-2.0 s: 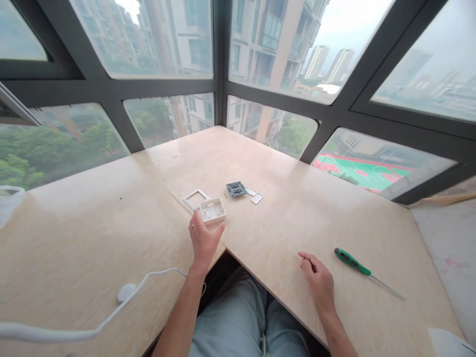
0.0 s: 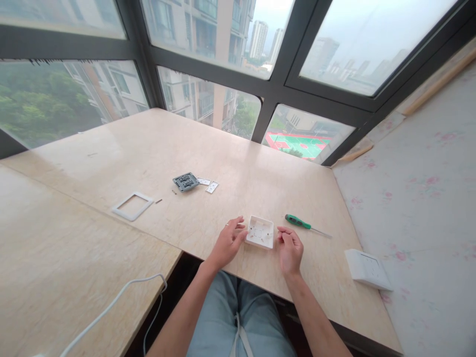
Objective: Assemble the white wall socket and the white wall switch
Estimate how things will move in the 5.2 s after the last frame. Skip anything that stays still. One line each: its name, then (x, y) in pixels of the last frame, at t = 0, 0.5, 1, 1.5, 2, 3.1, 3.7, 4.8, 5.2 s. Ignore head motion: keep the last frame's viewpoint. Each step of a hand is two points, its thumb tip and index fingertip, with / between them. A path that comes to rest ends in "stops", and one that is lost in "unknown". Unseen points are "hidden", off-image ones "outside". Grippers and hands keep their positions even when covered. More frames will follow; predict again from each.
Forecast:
white square mounting box: (261, 233) (261, 233) (261, 233) (261, 233) (261, 233) (275, 239) (302, 240) stops
dark grey socket module: (186, 181) (186, 181) (186, 181) (183, 185) (202, 182) (283, 235) (291, 236) (290, 238) (294, 232)
left hand: (245, 231)/(244, 219) (239, 227)/(244, 222) (239, 229)/(244, 225) (239, 229)/(243, 232) (239, 227)/(244, 224) (257, 251)/(263, 231) (284, 254)/(287, 220) (279, 251)/(285, 217) (288, 248)/(285, 216)
right hand: (282, 232)/(278, 230) (286, 224)/(282, 222) (211, 191)/(208, 180) (190, 195)/(176, 177) (201, 197)/(196, 176) (275, 235)/(289, 218) (280, 233)/(292, 219) (296, 256)/(308, 228) (305, 245)/(311, 224)

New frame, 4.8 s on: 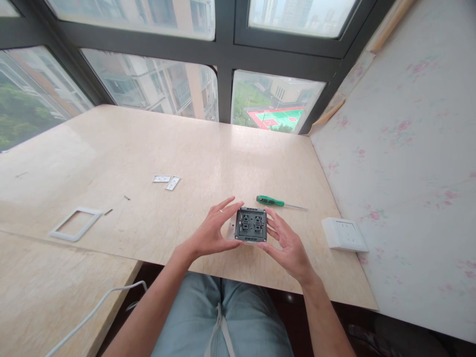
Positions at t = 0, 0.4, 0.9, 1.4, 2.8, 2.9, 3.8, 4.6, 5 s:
dark grey socket module: (251, 225) (251, 219) (251, 220) (250, 234) (242, 227) stops
left hand: (242, 241)/(245, 203) (249, 237)/(240, 203) (264, 246)/(234, 218) (242, 227)/(241, 223) (239, 245)/(235, 209) (240, 246)/(234, 209) (240, 245)/(233, 212) stops
right hand: (260, 242)/(270, 209) (263, 230)/(273, 205) (264, 215)/(269, 201) (247, 214)/(244, 195) (245, 246)/(251, 209) stops

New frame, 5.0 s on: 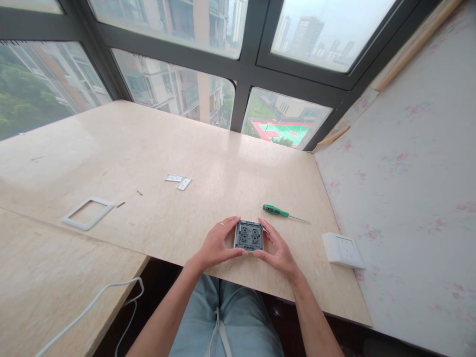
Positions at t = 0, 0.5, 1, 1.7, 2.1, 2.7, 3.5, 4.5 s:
small metal screw: (139, 192) (139, 192) (139, 192) (139, 192) hidden hidden hidden (240, 227)
left hand: (246, 252)/(241, 218) (247, 255)/(242, 218) (247, 257)/(241, 218) (231, 238)/(226, 212) (129, 189)/(128, 181) (137, 198)/(135, 202) (236, 231)/(239, 225) (235, 226)/(244, 225)
right hand: (254, 252)/(260, 220) (257, 249)/(261, 221) (255, 252)/(260, 223) (256, 251)/(259, 225) (262, 243)/(261, 224) (263, 241)/(261, 225) (263, 241)/(261, 226) (255, 251)/(259, 223)

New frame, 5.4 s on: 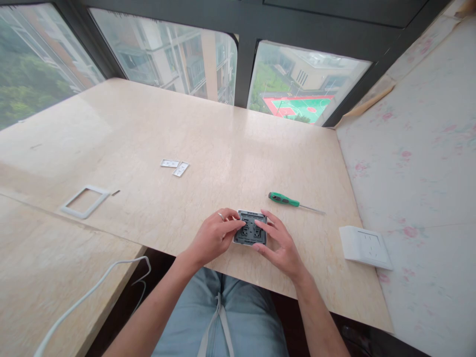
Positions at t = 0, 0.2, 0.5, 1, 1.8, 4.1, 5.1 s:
left hand: (235, 226)/(247, 226) (236, 229)/(246, 227) (236, 228)/(245, 224) (236, 229)/(244, 226) (244, 244)/(245, 216) unknown

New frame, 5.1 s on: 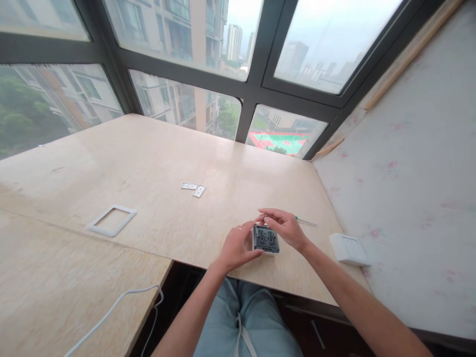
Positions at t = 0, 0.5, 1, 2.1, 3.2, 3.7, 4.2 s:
small metal screw: hidden (286, 227) (277, 228) (277, 234) (279, 235) hidden hidden
green-handled screwdriver: (297, 219) (297, 219) (297, 219) (297, 219) (297, 219) (297, 219) (300, 202)
left hand: (265, 252)/(258, 221) (273, 257)/(264, 217) (272, 255)/(267, 223) stops
right hand: (265, 218)/(259, 212) (290, 229)/(284, 226) (281, 232)/(275, 230) (282, 238)/(275, 235) (284, 239)/(278, 237) (292, 217)/(290, 206) (296, 206)/(300, 195)

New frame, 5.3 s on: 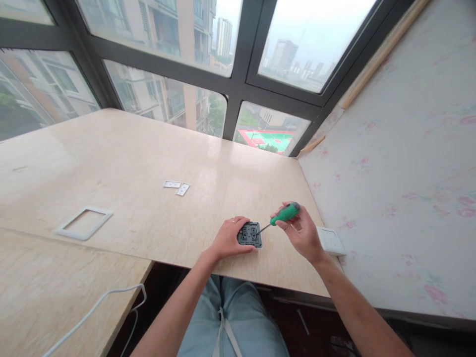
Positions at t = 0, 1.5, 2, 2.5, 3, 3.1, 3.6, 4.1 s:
white square mounting box: (249, 238) (250, 238) (251, 238) (254, 237) (281, 233) stops
dark grey socket module: (249, 235) (249, 235) (251, 235) (254, 234) (278, 226) stops
green-handled screwdriver: (277, 219) (272, 219) (277, 222) (282, 220) (286, 218) stops
left hand: (255, 250)/(251, 222) (255, 250)/(252, 222) (255, 250)/(252, 221) (256, 250)/(250, 218) (281, 229)/(273, 212) (281, 225)/(273, 212) (286, 224)/(280, 216) (263, 245)/(256, 211)
right hand: (278, 221)/(283, 206) (274, 223)/(274, 202) (275, 217)/(277, 214) (288, 214)/(277, 202) (283, 216)/(276, 206) (283, 218)/(278, 210) (294, 221)/(284, 200) (284, 220)/(280, 206)

